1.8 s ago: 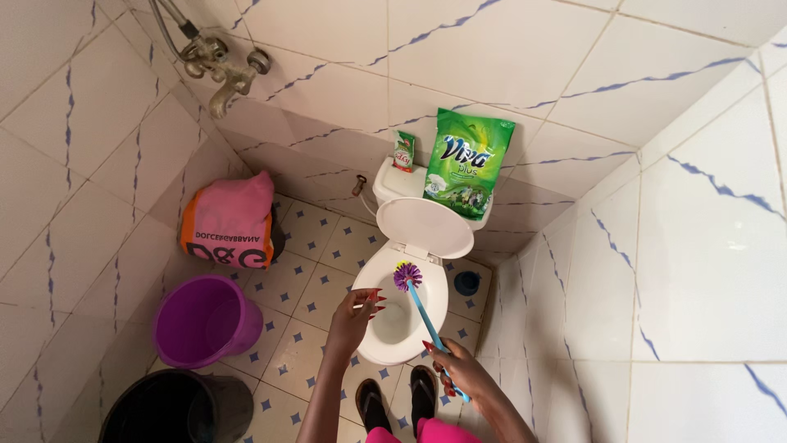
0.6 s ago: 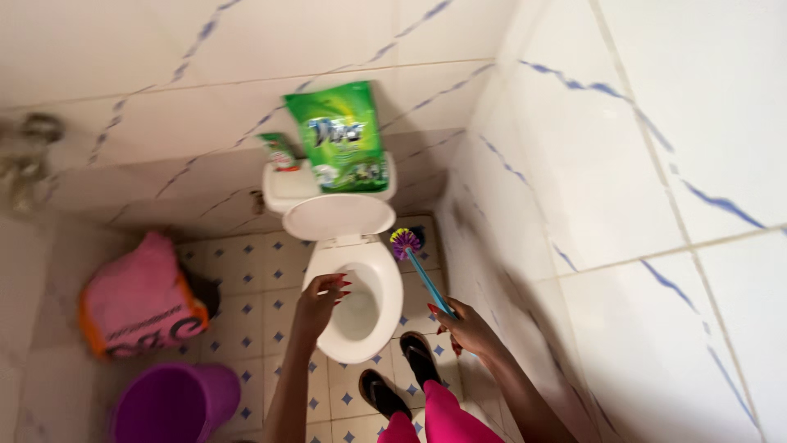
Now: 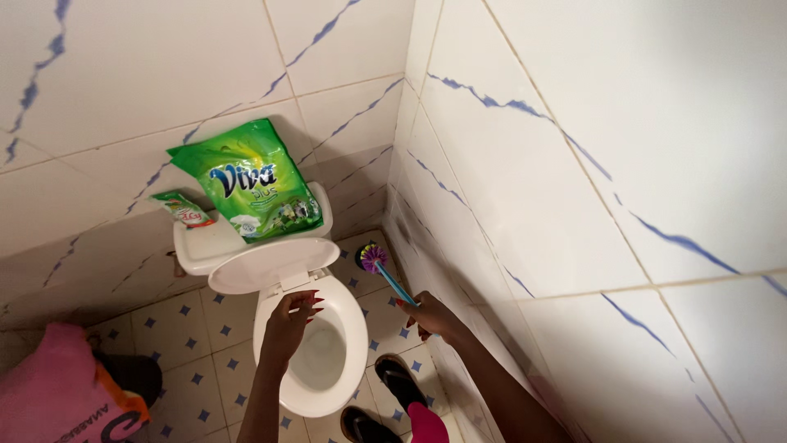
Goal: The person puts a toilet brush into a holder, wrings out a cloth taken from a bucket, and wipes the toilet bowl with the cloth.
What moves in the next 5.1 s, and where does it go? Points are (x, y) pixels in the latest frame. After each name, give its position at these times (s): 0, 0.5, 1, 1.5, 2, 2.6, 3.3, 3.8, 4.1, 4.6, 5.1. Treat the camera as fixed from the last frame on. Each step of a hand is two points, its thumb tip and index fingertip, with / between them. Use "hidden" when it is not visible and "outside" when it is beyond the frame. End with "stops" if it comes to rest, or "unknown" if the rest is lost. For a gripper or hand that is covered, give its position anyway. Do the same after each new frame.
toilet brush with blue handle: (389, 278) (380, 254) (372, 237) (364, 225) (360, 222) (355, 229) stops
left hand: (309, 300)/(313, 294) (319, 272)/(323, 271) (328, 257)/(330, 253) (332, 260)/(333, 254) (337, 259)/(337, 253) (330, 267)/(331, 257) (249, 291)/(250, 280) outside outside outside outside
right hand: (399, 303)/(412, 308) (393, 267)/(395, 263) (386, 243)/(386, 240) (372, 226)/(369, 215) (360, 222)/(363, 216) (362, 221)/(364, 207) (333, 213)/(328, 204) (242, 314)/(235, 302) (148, 395)/(140, 381) outside outside

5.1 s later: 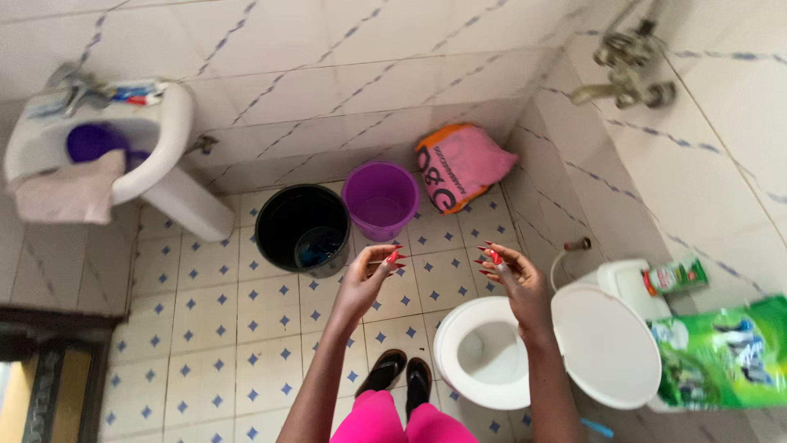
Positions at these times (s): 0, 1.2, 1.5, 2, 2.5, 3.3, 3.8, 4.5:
black bucket: (304, 230) (304, 230) (304, 230) (304, 230) (304, 230) (295, 215) (298, 215) (288, 201)
left hand: (391, 259)/(394, 249) (217, 266)/(222, 254) (192, 252)/(199, 242) (207, 234)/(212, 228) (236, 214)/(239, 209) (253, 223)/(239, 215) (260, 216)/(241, 207) (250, 207)/(245, 205)
right hand: (497, 260)/(492, 246) (321, 200)/(317, 188) (302, 186)/(301, 175) (302, 176)/(302, 167) (308, 160)/(306, 153) (290, 168)/(288, 159) (303, 201)/(300, 194) (315, 210)/(313, 203)

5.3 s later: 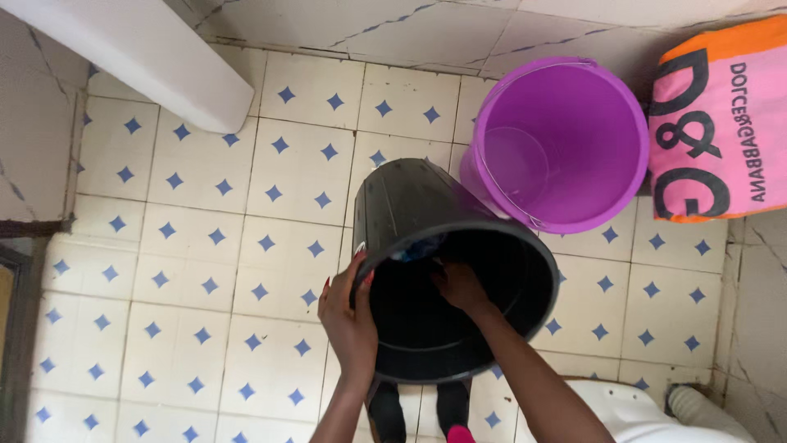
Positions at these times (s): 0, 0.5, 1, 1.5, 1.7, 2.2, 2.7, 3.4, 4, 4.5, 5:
black bucket: (445, 281) (406, 249) (398, 270) (408, 204) hidden hidden hidden hidden hidden hidden hidden
dark blue cloth: (424, 247) (414, 261) (405, 272) (408, 266) (419, 260) hidden hidden hidden hidden hidden hidden
left hand: (360, 282)/(359, 257) (346, 255)/(346, 230) (326, 225)/(319, 213) (263, 237)/(254, 228) (258, 236)/(229, 231) unknown
right hand: (431, 274)/(433, 263) (423, 226)/(425, 215) (398, 266)/(392, 262) (416, 223)/(376, 246) (451, 157)/(359, 212) unknown

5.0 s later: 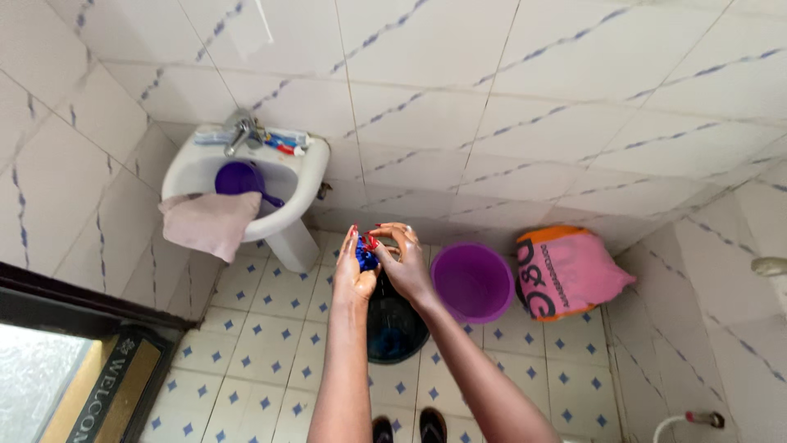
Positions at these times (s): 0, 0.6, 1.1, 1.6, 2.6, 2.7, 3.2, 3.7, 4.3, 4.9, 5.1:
dark blue cloth: (365, 253) (369, 223) (364, 228) (369, 244) (373, 247) (375, 244) (372, 235) (380, 242) (375, 273) (409, 246) (418, 237)
left hand: (350, 232)/(353, 225) (359, 202)/(367, 199) (338, 210)/(359, 216) (347, 239)/(359, 235) (352, 230)/(370, 222) (356, 231)/(364, 219) (328, 251)/(323, 246) (333, 232)/(335, 230) (367, 229)/(367, 209) (380, 245)/(376, 236) (388, 228)/(385, 223)
right hand: (374, 245)/(371, 236) (376, 198)/(384, 186) (364, 196)/(373, 190) (368, 196)/(373, 194) (373, 242)/(380, 232) (373, 246)/(378, 234) (419, 224)/(413, 219) (427, 222)/(427, 220) (379, 245)/(371, 240) (422, 226)/(420, 222) (442, 231)/(447, 224)

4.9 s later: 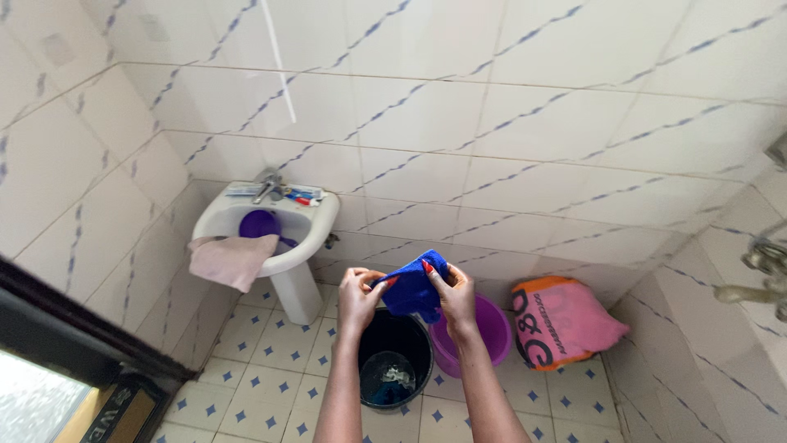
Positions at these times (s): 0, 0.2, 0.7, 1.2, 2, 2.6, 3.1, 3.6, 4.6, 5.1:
dark blue cloth: (414, 287) (423, 278) (468, 315) (523, 344) (587, 391) outside outside outside outside outside
left hand: (387, 285)/(384, 277) (397, 269)/(394, 264) (453, 267)/(451, 267) (501, 306)/(503, 309) (562, 347)/(575, 330) outside outside outside outside outside
right hand: (427, 268)/(426, 265) (446, 273)/(449, 268) (495, 302)/(491, 309) (569, 334)/(570, 331) (634, 438)/(663, 426) outside outside outside outside outside

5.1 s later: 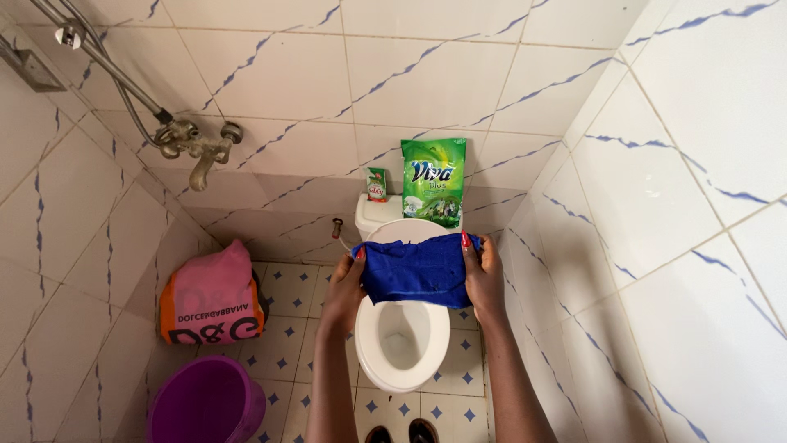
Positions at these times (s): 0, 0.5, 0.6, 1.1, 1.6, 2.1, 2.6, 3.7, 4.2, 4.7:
dark blue cloth: (414, 271) (413, 271) (412, 272) (411, 278) (413, 276) (399, 277) (380, 282) (379, 280) (379, 275) (377, 269)
left hand: (362, 257)/(371, 252) (361, 249)/(365, 253) (359, 250)/(363, 255) (391, 242)/(383, 244) (403, 246)/(405, 247) (380, 252)/(382, 250) (358, 258)/(356, 254) (355, 261)/(353, 253) (365, 262)/(358, 256) (365, 261)/(358, 251)
right hand: (466, 240)/(463, 241) (467, 236)/(464, 240) (465, 237)/(462, 243) (424, 239)/(429, 241) (415, 244)/(423, 240) (405, 246)/(407, 247) (383, 251)/(387, 250) (383, 251)/(385, 252) (383, 252)/(384, 251) (386, 252)/(379, 248)

